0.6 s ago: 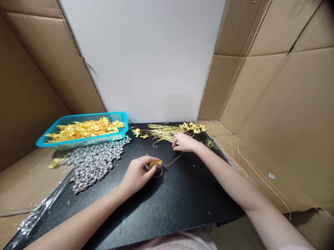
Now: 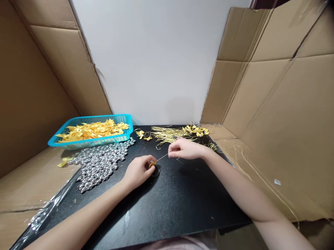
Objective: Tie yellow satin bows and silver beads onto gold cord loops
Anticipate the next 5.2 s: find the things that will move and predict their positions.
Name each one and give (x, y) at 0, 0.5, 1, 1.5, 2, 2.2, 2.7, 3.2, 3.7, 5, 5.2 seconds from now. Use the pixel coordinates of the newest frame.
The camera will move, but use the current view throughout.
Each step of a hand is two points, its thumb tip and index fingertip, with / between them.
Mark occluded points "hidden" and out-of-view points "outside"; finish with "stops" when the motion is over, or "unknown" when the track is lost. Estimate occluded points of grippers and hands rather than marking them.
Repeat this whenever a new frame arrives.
yellow satin bow on gold cord loop: (153, 164) (150, 155) (145, 149) (150, 151) (160, 162) (164, 166) (169, 173) (167, 169) (164, 163) (163, 154) (165, 156)
left hand: (152, 167)/(155, 166) (152, 157)/(152, 156) (145, 150)/(145, 149) (150, 153)/(150, 151) (157, 167)/(162, 160) (157, 173)/(166, 166) (167, 186)/(171, 172) (164, 168)/(169, 169) (162, 165)/(164, 163) (162, 154)/(160, 157) (163, 157)/(162, 160)
right hand: (169, 157)/(173, 158) (180, 140)/(184, 143) (196, 131)/(195, 131) (178, 143)/(180, 144) (173, 127)/(176, 130) (173, 124)/(176, 127) (163, 143)/(168, 144) (165, 167)/(168, 168) (167, 164)/(170, 165) (163, 159)/(166, 162) (166, 157)/(168, 160)

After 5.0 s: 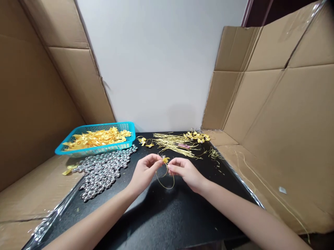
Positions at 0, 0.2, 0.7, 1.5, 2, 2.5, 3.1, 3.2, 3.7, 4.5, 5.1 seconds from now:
yellow satin bow on gold cord loop: (165, 161) (167, 164) (160, 156) (158, 156) (165, 164) (168, 166) (167, 166) (168, 167) (165, 165) (169, 173) (169, 174)
left hand: (164, 161)/(163, 164) (166, 165)/(165, 167) (159, 157)/(158, 161) (157, 157)/(156, 159) (165, 165)/(163, 168) (167, 167)/(166, 170) (167, 167)/(166, 169) (168, 167)/(167, 169) (165, 165)/(164, 168) (171, 171)/(169, 174) (170, 173)/(172, 171)
right hand: (166, 167)/(168, 169) (169, 164)/(171, 167) (165, 185)/(167, 190) (167, 188)/(162, 193) (166, 172)/(162, 175) (160, 174)/(166, 178) (162, 176)/(165, 177) (160, 177)/(165, 177) (165, 175)/(168, 176) (169, 169)/(168, 168) (170, 170)/(172, 172)

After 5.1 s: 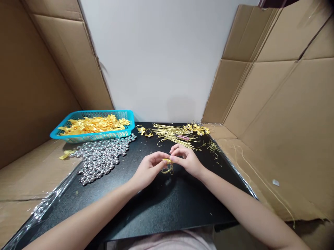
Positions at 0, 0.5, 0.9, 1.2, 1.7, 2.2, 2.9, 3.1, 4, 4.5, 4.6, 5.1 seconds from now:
yellow satin bow on gold cord loop: (168, 162) (169, 163) (169, 164) (167, 162) (167, 158) (166, 158) (168, 163) (166, 160) (168, 164) (164, 157) (163, 157) (170, 168)
left hand: (169, 162)/(171, 160) (169, 163)/(167, 161) (170, 165)/(166, 164) (167, 163)/(163, 163) (164, 159)/(160, 160) (162, 160)/(159, 162) (163, 164)/(161, 168) (161, 161)/(158, 166) (163, 165)/(161, 169) (160, 158)/(155, 162) (159, 158)/(154, 161) (164, 168)/(162, 172)
right hand: (169, 159)/(171, 161) (169, 158)/(170, 161) (169, 158)/(170, 161) (170, 160)/(171, 159) (167, 163)/(172, 162) (167, 163)/(167, 166) (173, 150)/(175, 154) (175, 148)/(177, 152) stops

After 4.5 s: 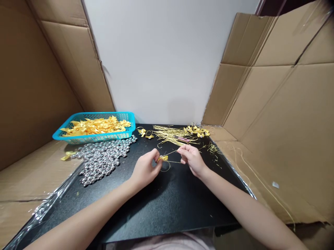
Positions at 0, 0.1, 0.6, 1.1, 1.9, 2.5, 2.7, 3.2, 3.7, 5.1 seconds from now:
yellow satin bow on gold cord loop: (164, 158) (164, 158) (170, 170) (166, 160) (162, 158) (166, 158) (168, 160) (169, 161) (166, 159) (167, 166)
left hand: (160, 160)/(155, 164) (159, 159)/(155, 163) (165, 170)/(163, 174) (161, 162)/(165, 158) (158, 159)/(165, 157) (160, 160)/(166, 159) (162, 162)/(169, 161) (163, 164)/(169, 163) (163, 160)/(162, 157) (169, 166)/(162, 164)
right hand: (178, 150)/(179, 153) (176, 152)/(179, 155) (177, 151)/(178, 155) (179, 148)/(181, 151) (168, 173)/(169, 178) (167, 160)/(166, 163) (168, 164)/(165, 169) (165, 169)/(166, 171) (174, 166)/(172, 166) (168, 163)/(169, 167)

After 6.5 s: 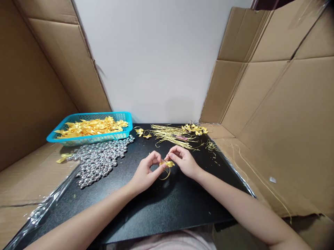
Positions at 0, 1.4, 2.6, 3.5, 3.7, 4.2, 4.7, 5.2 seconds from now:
yellow satin bow on gold cord loop: (169, 165) (171, 168) (172, 172) stops
left hand: (166, 165)/(160, 165) (168, 167)/(161, 167) (170, 170)/(160, 169) (171, 170)/(161, 170) (172, 171)/(160, 170) (172, 172)/(162, 170) (173, 172)/(162, 170) (170, 170)/(160, 171)
right hand: (168, 154)/(170, 156) (177, 143)/(178, 146) (189, 133)/(191, 137) (193, 131)/(196, 134) (193, 130)/(197, 134) (195, 128)/(199, 133) (198, 129)/(196, 129) (196, 132)/(197, 132)

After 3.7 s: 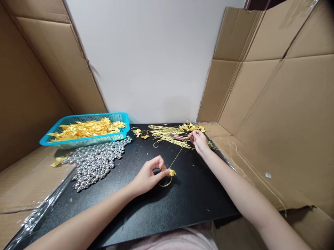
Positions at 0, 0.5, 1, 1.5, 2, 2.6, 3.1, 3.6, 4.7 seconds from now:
left hand: (170, 170)/(159, 170) (171, 171)/(160, 170) (171, 171)/(160, 170) (169, 170)/(159, 171) (169, 171)/(171, 173) (171, 174)/(172, 172) (171, 174)/(169, 174) (171, 172)/(166, 174) (179, 184)/(174, 183)
right hand: (191, 129)/(194, 133) (192, 128)/(196, 132) (195, 128)/(194, 128) (193, 131)/(194, 131) (186, 134)/(188, 134) (185, 134)/(189, 134) (190, 129)/(195, 131) (204, 117)/(208, 118) (215, 93)/(221, 105)

